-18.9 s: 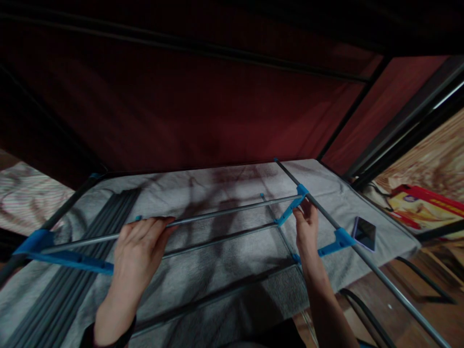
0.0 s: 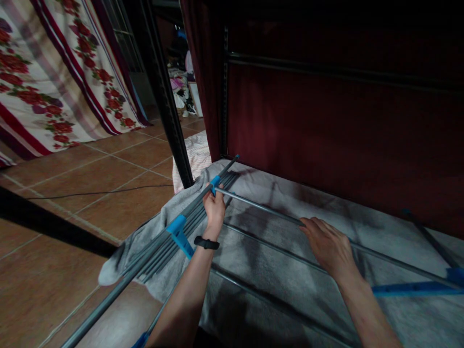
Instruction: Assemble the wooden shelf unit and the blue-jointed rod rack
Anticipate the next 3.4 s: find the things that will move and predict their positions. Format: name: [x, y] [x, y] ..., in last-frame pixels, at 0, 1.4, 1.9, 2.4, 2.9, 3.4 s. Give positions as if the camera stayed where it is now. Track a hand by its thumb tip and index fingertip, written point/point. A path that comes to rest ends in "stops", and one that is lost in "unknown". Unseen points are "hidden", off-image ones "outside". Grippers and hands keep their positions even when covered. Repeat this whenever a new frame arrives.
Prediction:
right hand: [303, 229]/[300, 223] [349, 244]/[362, 250] [351, 244]/[361, 249] [331, 287]/[324, 277] [298, 323]/[296, 318] [303, 328]/[302, 332]

